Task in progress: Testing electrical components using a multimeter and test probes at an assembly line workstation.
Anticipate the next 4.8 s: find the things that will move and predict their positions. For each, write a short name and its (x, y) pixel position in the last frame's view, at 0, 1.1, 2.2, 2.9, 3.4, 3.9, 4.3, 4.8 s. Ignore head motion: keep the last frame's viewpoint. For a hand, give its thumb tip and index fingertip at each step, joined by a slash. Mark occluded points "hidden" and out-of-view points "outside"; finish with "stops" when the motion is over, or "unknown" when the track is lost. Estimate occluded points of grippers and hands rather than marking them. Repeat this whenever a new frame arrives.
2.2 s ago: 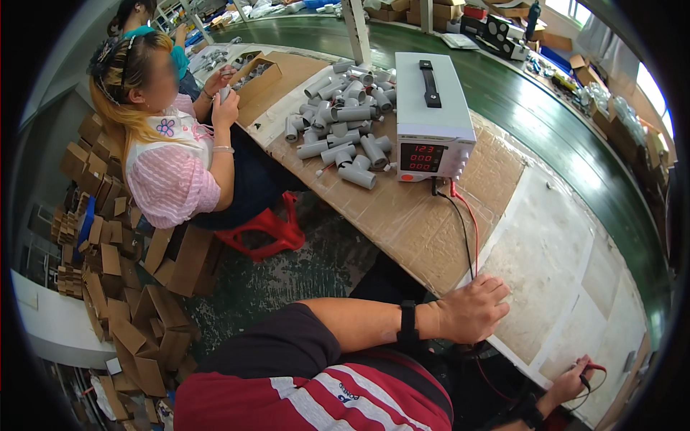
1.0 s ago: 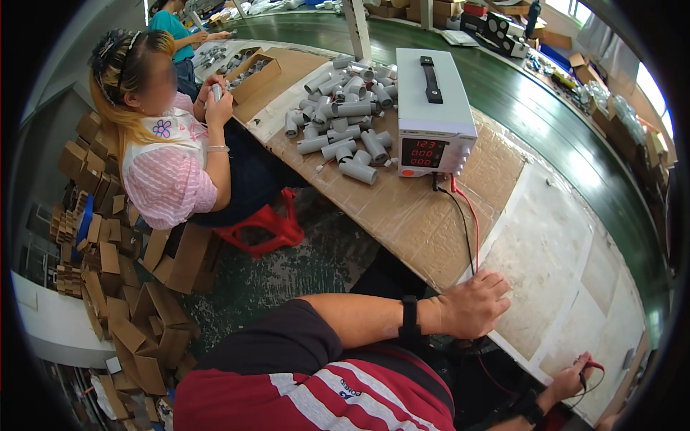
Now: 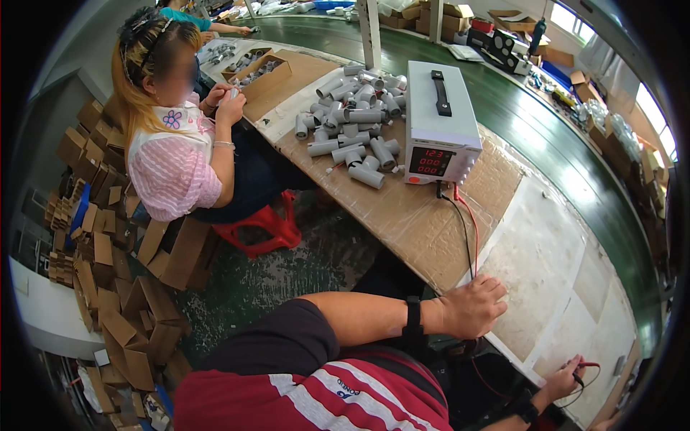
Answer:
red and black test probes: (579, 370) (541, 360) (510, 352) (517, 373) (516, 376) (558, 394) (564, 367) (569, 361)
left hand: (492, 322)/(496, 309) (504, 339)/(506, 331) (485, 342)/(484, 347) (489, 361)/(484, 365) (494, 359)/(488, 361) (504, 331)/(500, 330) (489, 286)/(497, 264) (488, 265)/(492, 255)
right hand: (579, 356)/(578, 357) (542, 345)/(542, 341) (506, 345)/(507, 338) (513, 367)/(510, 360) (511, 368)/(510, 362) (565, 382)/(562, 379) (567, 349)/(562, 347) (568, 342)/(564, 341)

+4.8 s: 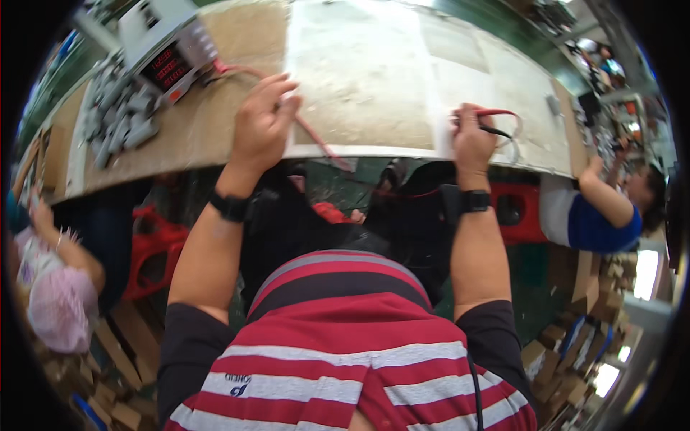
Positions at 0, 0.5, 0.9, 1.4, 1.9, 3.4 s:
red and black test probes: (484, 120) (474, 128) (519, 154) (506, 164) (511, 168) (444, 103)
grey cylindrical component: (553, 105) (553, 105) (553, 105) (553, 105) (546, 107) (368, 91)
left hand: (294, 96)/(293, 85) (293, 123)/(289, 106) (429, 83)/(446, 65) (536, 104)/(549, 94) (543, 112)/(547, 106) (371, 113)/(367, 74)
right hand: (466, 103)/(461, 105) (461, 110)/(454, 111) (514, 136)/(508, 133) (498, 143)/(499, 144) (503, 148)/(504, 146) (427, 87)/(417, 91)

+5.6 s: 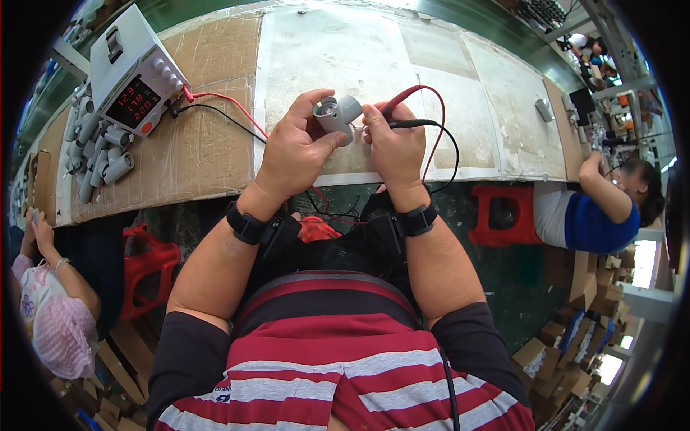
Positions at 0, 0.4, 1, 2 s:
red and black test probes: hidden hidden (401, 116) (421, 121)
grey cylindrical component: hidden hidden (345, 114) (127, 164)

